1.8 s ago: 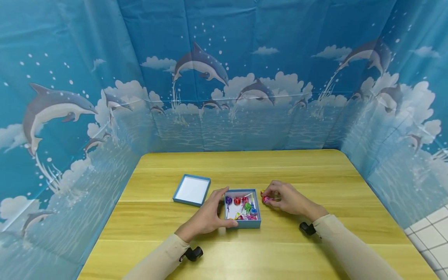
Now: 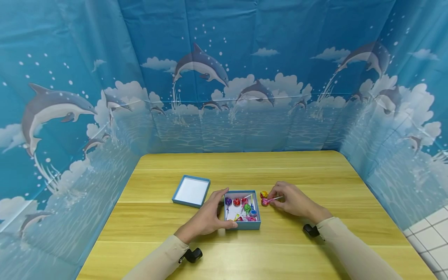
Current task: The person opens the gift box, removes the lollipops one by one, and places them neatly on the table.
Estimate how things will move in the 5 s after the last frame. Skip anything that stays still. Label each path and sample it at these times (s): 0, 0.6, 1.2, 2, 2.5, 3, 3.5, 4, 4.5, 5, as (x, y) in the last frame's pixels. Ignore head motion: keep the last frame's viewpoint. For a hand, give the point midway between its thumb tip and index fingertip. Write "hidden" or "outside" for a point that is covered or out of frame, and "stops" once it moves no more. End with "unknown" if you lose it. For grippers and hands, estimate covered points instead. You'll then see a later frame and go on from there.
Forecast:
yellow lollipop: (238, 217) (238, 217) (238, 217) (238, 217) (238, 217) (235, 218) (232, 219) (233, 216) (234, 212) (239, 205)
right hand: (276, 202) (277, 201) (269, 197) (245, 210) (240, 221) (238, 222) (239, 221) (239, 218) (241, 213) (243, 207)

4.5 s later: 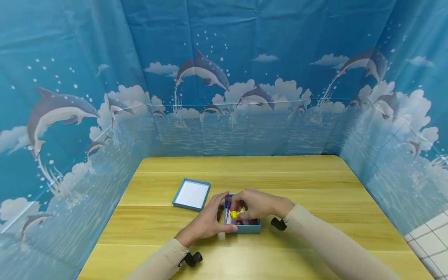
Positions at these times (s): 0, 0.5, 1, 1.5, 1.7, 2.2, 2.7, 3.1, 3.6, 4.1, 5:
yellow lollipop: (234, 215) (239, 209) (244, 205) (249, 203) (251, 203) (258, 202) (262, 203) (264, 204) (266, 206) (266, 208) (266, 211)
right hand: (242, 216) (243, 210) (248, 209) (253, 206) (255, 206) (262, 203) (267, 205) (269, 206) (273, 208) (273, 210) (272, 213)

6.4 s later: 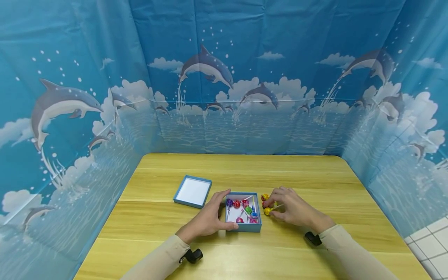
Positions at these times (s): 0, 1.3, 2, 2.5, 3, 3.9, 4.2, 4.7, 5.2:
pink lollipop: (239, 220) (239, 220) (239, 220) (239, 220) (238, 219) (237, 209) (237, 206) (244, 203) (252, 203)
right hand: (274, 211) (253, 207) (243, 217) (243, 223) (243, 224) (240, 212) (241, 209) (248, 206) (256, 204)

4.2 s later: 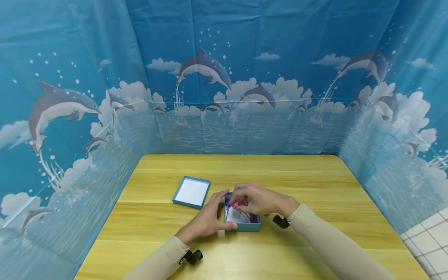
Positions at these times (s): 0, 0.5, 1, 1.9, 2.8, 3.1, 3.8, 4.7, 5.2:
pink lollipop: (236, 205) (243, 202) (251, 202) (262, 206) (269, 211) (269, 214) (270, 217) stops
right hand: (240, 208) (247, 205) (255, 203) (266, 208) (275, 212) (273, 215) (273, 218) stops

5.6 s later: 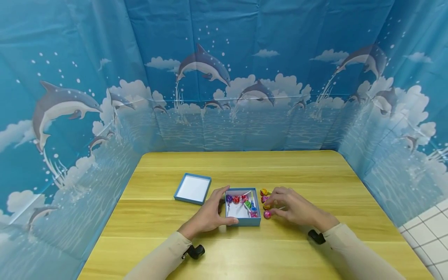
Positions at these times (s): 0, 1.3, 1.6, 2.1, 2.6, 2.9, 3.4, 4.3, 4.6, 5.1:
purple lollipop: (229, 199) (229, 199) (229, 199) (231, 203) (233, 206) (235, 206) (235, 204) (238, 192) (239, 188) (246, 181)
right hand: (274, 209) (239, 204) (238, 206) (239, 210) (239, 213) (240, 211) (239, 209) (242, 194) (244, 190) (251, 182)

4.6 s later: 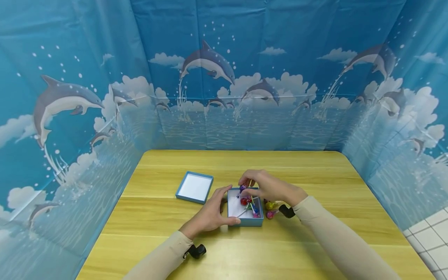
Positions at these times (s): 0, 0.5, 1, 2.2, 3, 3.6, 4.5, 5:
purple lollipop: (242, 188) (250, 181) (257, 178) (267, 178) (266, 182) (265, 186) (266, 186) hidden
right hand: (247, 190) (254, 183) (261, 179) (273, 180) (271, 184) stops

